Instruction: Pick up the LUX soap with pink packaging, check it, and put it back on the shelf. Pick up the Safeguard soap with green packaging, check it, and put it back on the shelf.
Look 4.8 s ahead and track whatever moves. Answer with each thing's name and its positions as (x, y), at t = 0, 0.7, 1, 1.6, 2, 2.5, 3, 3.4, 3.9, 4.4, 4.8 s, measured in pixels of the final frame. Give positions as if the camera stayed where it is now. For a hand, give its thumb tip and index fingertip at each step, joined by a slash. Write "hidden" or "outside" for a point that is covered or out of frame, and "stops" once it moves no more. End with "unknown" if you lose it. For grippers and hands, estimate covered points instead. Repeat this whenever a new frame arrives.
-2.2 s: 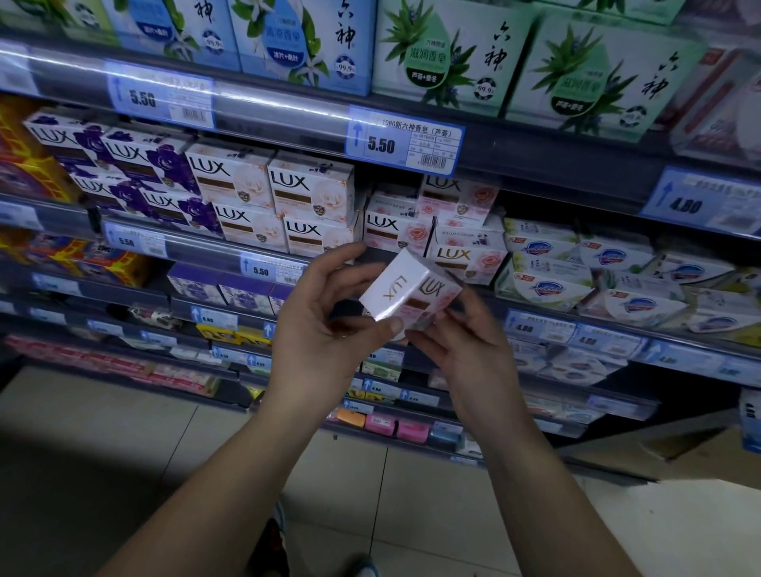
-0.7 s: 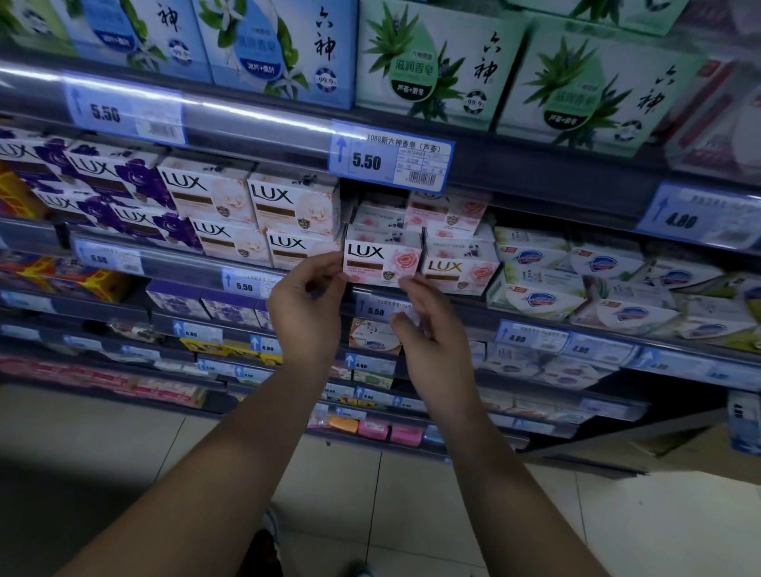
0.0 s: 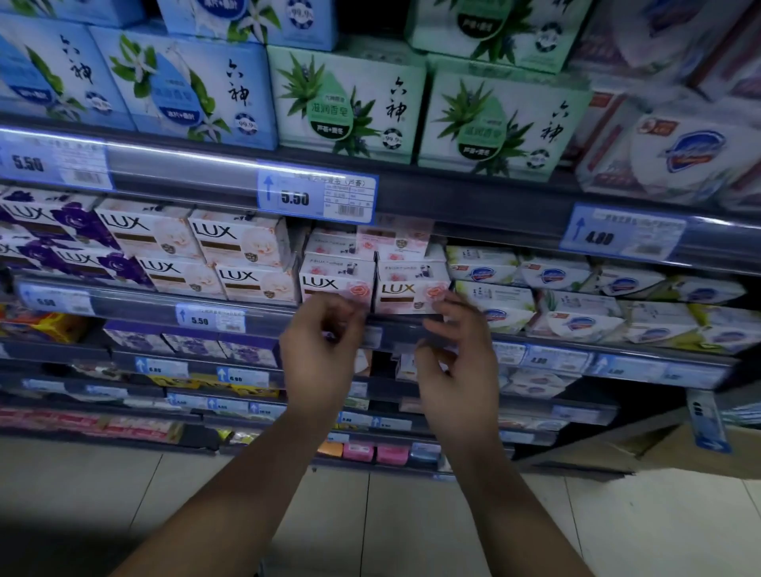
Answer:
pink LUX soap box: (411, 287) (416, 285) (421, 296) (407, 325) (417, 304) (429, 317) (428, 308) (415, 309) (412, 290) (414, 284) (414, 284)
left hand: (355, 312)/(353, 317) (396, 315)/(376, 283) (393, 316)/(370, 280) (377, 321)/(367, 309) (383, 331)/(369, 314) (397, 355)/(376, 259) (393, 324)/(384, 282) (382, 322)/(371, 298) (388, 306)/(371, 298) (383, 304)/(370, 308) (462, 319)/(454, 293)
right hand: (428, 340)/(432, 305) (446, 321)/(452, 283) (462, 329)/(472, 292) (445, 325)/(446, 310) (445, 326)/(457, 294) (472, 359)/(471, 303) (493, 296)/(465, 298) (443, 350)/(446, 310) (421, 349)/(441, 307) (426, 350)/(437, 306) (526, 328)/(543, 286)

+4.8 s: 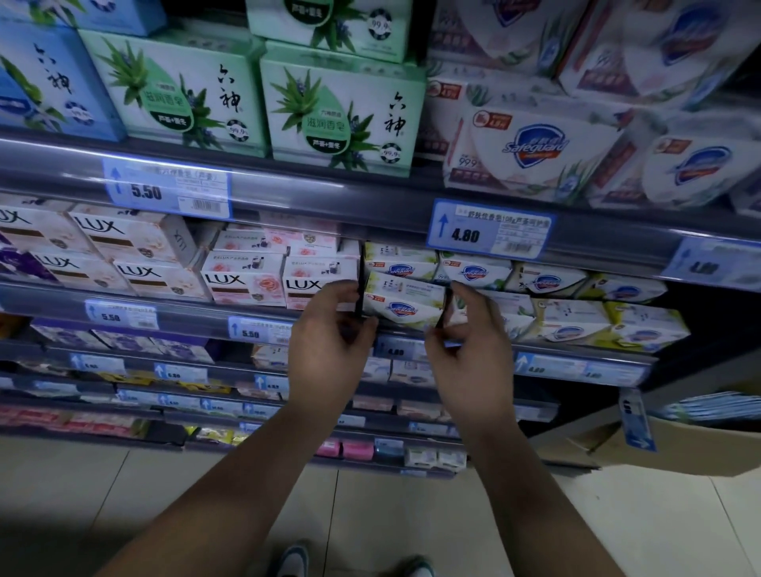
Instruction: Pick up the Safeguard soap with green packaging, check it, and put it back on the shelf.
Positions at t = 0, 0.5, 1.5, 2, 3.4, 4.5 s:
green and white Safeguard soap box: (403, 302) (417, 296) (412, 324) (448, 304) (408, 319) (396, 291)
white and pink Safeguard soap box: (509, 312) (509, 312) (509, 312) (509, 312) (509, 312) (481, 312)
left hand: (369, 316)/(360, 290) (378, 311)/(363, 290) (353, 326)/(357, 303) (413, 333)/(388, 284) (362, 314)/(358, 298) (463, 332)/(459, 276)
right hand: (433, 326)/(451, 283) (439, 308)/(450, 269) (440, 342)/(452, 311) (480, 322)/(471, 307) (455, 330)/(451, 312) (515, 323)/(535, 280)

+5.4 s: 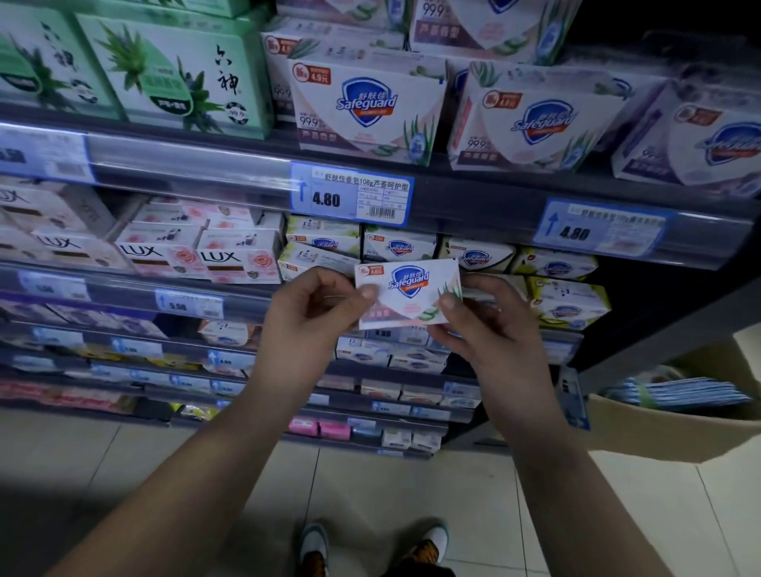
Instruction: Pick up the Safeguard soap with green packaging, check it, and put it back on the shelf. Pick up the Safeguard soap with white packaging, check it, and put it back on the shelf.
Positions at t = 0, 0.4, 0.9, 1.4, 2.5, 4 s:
white and pink Safeguard soap box: (408, 294) (407, 306) (380, 297) (403, 293) (403, 288) (404, 281)
white and beige Safeguard soap box: (502, 287) (502, 287) (502, 287) (502, 287) (502, 287) (488, 295)
left hand: (370, 293)/(356, 298) (371, 323)/(358, 304) (346, 312)/(332, 286) (374, 308)/(363, 276) (360, 290)/(366, 276) (468, 316)/(448, 285)
right hand: (445, 300)/(451, 286) (451, 315)/(449, 303) (427, 322)/(436, 293) (446, 308)/(438, 294) (447, 318)/(441, 288) (509, 339)/(518, 299)

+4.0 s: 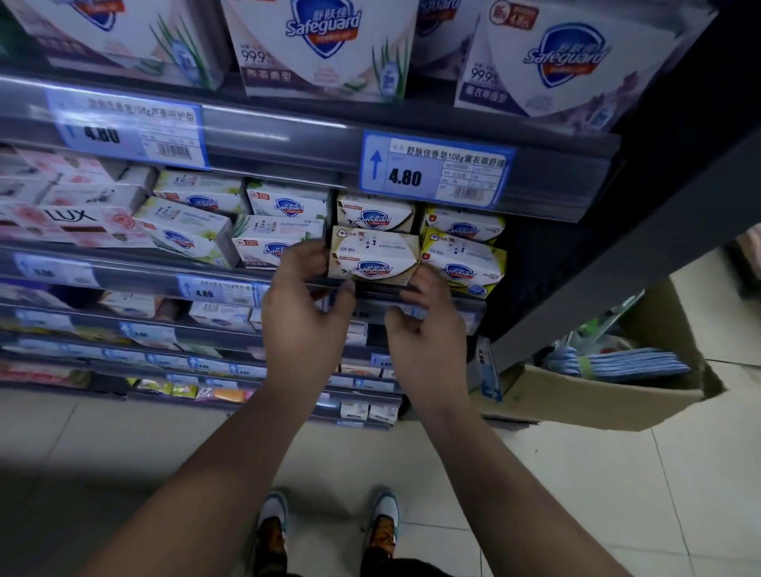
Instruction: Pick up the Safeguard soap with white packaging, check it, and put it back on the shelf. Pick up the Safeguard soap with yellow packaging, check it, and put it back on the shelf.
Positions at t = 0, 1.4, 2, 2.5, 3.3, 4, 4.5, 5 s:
white and beige Safeguard soap box: (373, 258) (367, 294) (345, 281) (387, 264) (352, 260) stops
yellow Safeguard soap box: (463, 263) (463, 263) (463, 263) (463, 263) (458, 256) (460, 262) (384, 276) (281, 344)
left hand: (345, 281)/(323, 247) (334, 318)/(308, 270) (309, 310)/(299, 278) (337, 278)/(334, 245) (388, 276)/(389, 229) (447, 261)/(441, 226) (345, 300)/(333, 277) (207, 363)/(190, 342)
right hand: (395, 306)/(409, 263) (415, 289)/(404, 265) (386, 306)/(394, 243) (427, 296)/(424, 268) (448, 310)/(448, 290) (485, 316)/(500, 290) (432, 301)/(438, 301) (318, 377)/(327, 342)

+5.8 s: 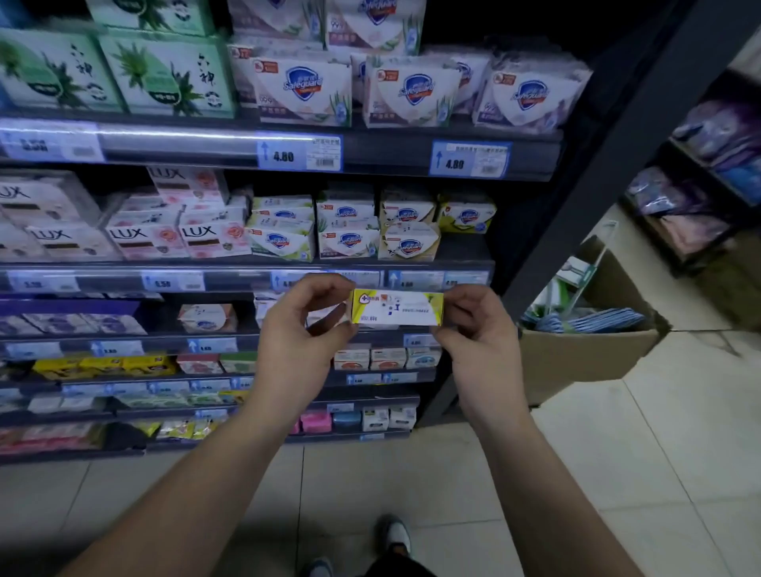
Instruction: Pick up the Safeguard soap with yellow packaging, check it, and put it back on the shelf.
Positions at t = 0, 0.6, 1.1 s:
yellow Safeguard soap box: (396, 308) (455, 256) (480, 242)
left hand: (356, 325)/(355, 294) (407, 230)/(417, 238) (447, 241)/(443, 226)
right hand: (432, 329)/(441, 301) (503, 252)/(484, 257) (500, 261)/(500, 237)

